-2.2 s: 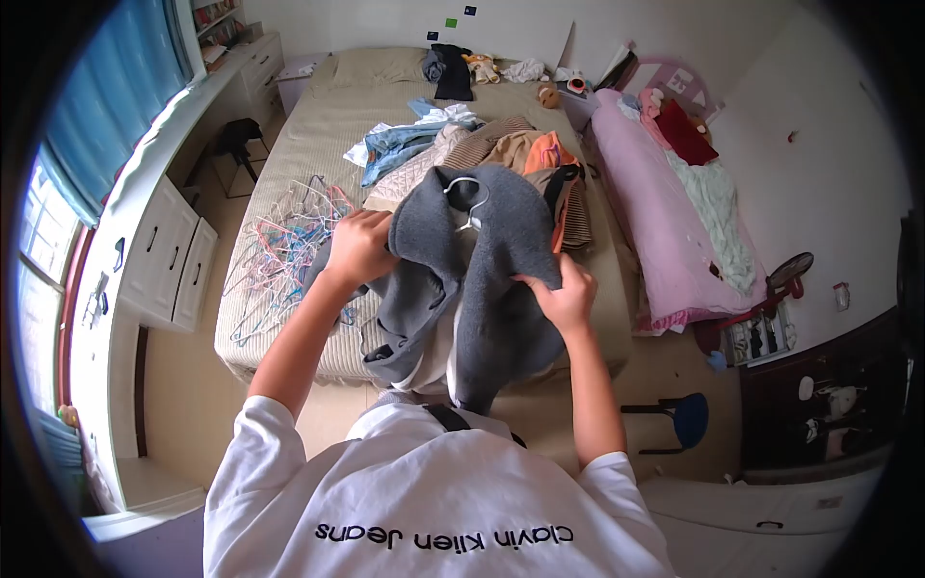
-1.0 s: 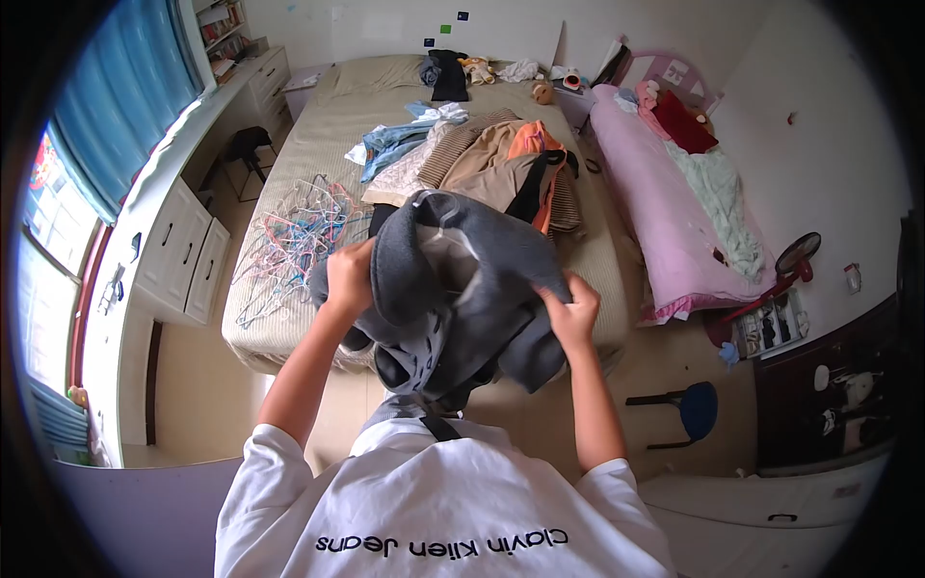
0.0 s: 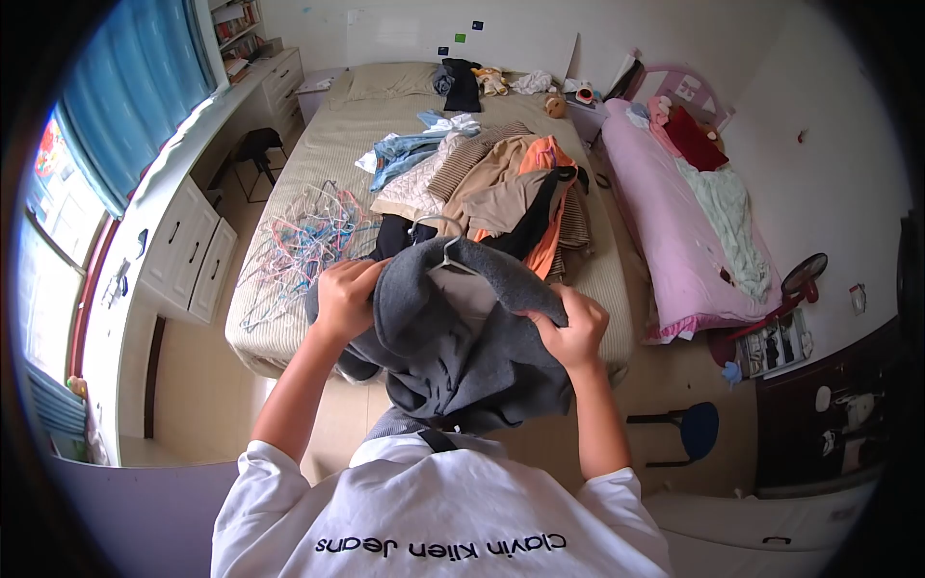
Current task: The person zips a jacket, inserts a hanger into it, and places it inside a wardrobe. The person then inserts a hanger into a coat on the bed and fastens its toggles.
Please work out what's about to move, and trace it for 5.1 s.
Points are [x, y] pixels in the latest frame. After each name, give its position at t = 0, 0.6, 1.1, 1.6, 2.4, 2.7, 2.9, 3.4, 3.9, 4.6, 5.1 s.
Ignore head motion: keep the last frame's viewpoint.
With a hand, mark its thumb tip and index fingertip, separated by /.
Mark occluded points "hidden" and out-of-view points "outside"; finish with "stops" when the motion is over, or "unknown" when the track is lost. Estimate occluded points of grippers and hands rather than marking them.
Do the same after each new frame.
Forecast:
gray toggle coat: [455, 335] [446, 213] [451, 243] [457, 243] [466, 239] [467, 234] [468, 232] [465, 236] [463, 238] [462, 226] [456, 227]
white clothes hanger: [447, 260] [465, 152] [451, 176] stops
left hand: [388, 286]/[391, 261] [406, 156]/[414, 143] [400, 255]/[404, 250] [437, 260]/[437, 260] [466, 229]/[456, 229] [464, 222]/[458, 225] [465, 225]/[455, 229] [460, 228]/[447, 227] [461, 224]/[458, 226] [463, 228]/[452, 225] [446, 221]/[444, 224]
right hand: [526, 305]/[550, 294] [510, 159]/[526, 156] [483, 296]/[488, 293] [493, 273]/[492, 272] [482, 244]/[479, 247] [486, 235]/[486, 243] [489, 230]/[491, 239] [487, 234]/[487, 238] [479, 245]/[483, 244] [476, 217]/[484, 228] [472, 222]/[474, 234]

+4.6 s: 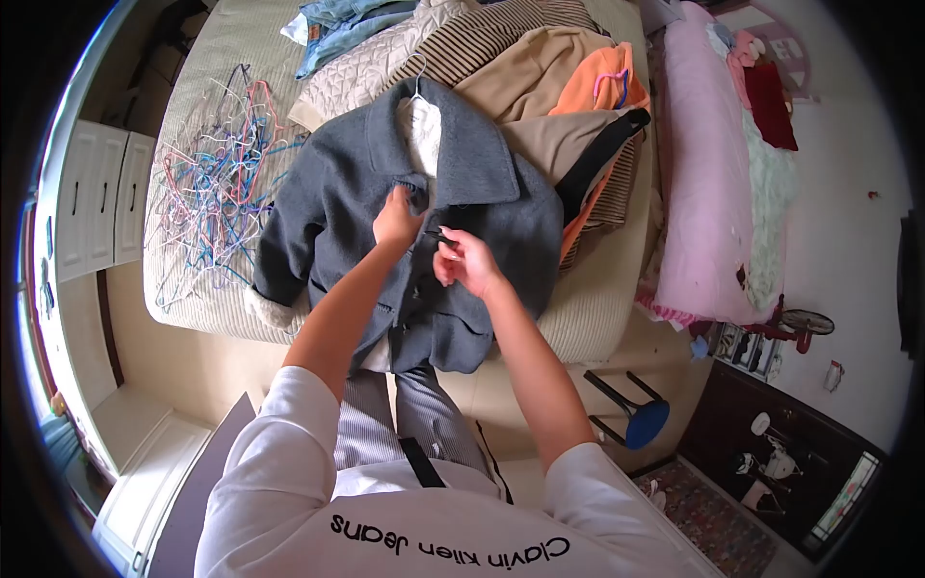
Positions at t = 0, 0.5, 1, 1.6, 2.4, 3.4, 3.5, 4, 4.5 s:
gray toggle coat: [421, 221] [409, 224] [375, 252] [368, 263] [361, 267] [363, 270] [365, 272] [364, 273] [380, 253]
white clothes hanger: [418, 95] [418, 95] [392, 119] [385, 133] [375, 156] [398, 117] stops
left hand: [426, 207]/[406, 194] [394, 197]/[391, 196] [360, 258]/[359, 253] [345, 265]/[352, 268] [338, 296]/[339, 296] [341, 273]/[345, 295] [342, 275]/[346, 297] [341, 279]/[347, 299] [367, 278]/[372, 255]
right hand: [448, 228]/[460, 258] [438, 230]/[439, 260] [378, 246]/[387, 281] [358, 259]/[377, 280] [333, 268]/[347, 296] [349, 280]/[345, 297] [357, 282]/[363, 294] [374, 275]/[362, 296] [387, 317]/[390, 310]

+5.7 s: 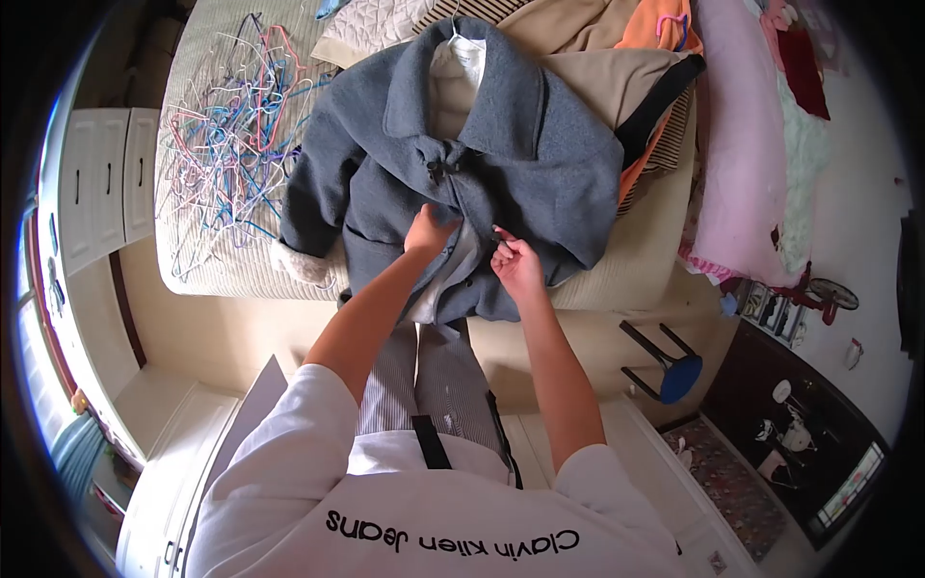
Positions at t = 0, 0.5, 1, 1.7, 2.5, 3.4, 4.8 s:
gray toggle coat: [455, 181] [453, 181] [442, 182] [438, 182] [436, 186] [431, 191] [437, 181]
left hand: [451, 222]/[432, 206] [436, 212]/[435, 210] [405, 260]/[403, 258] [421, 265]/[417, 262] [423, 268]/[407, 253] [417, 276]/[399, 266] [407, 315]/[398, 295]
right hand: [509, 243]/[498, 230] [461, 243]/[469, 236] [464, 230]/[462, 248] [439, 236]/[438, 253] [430, 239]/[430, 254] [413, 262]/[422, 262] [434, 298]/[448, 279]

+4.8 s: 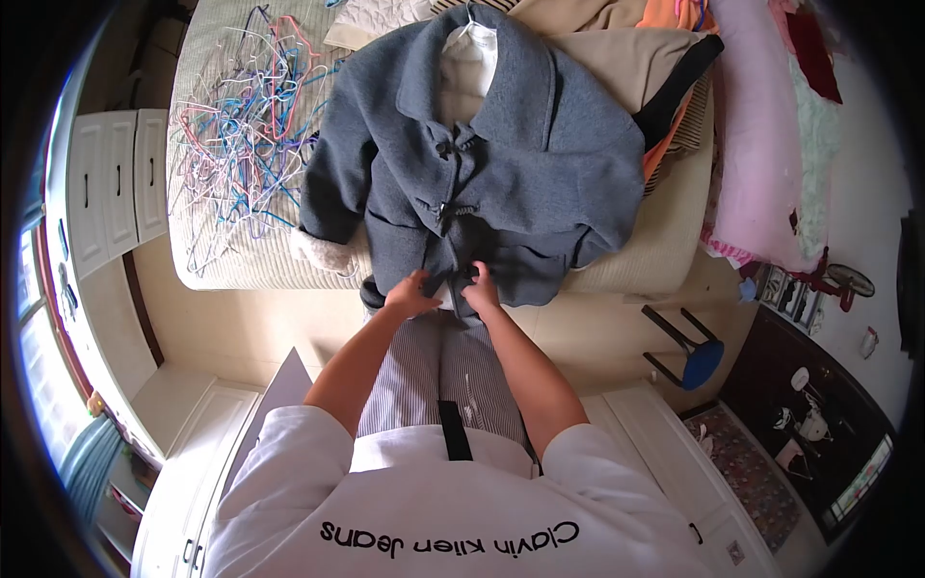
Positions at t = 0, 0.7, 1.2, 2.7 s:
left hand: [433, 300]/[424, 280] [431, 293]/[407, 251] [458, 264]/[440, 257] [437, 293]/[432, 281]
right hand: [460, 283]/[474, 263] [468, 271]/[472, 292] [494, 264]/[483, 280] [445, 267]/[438, 286]

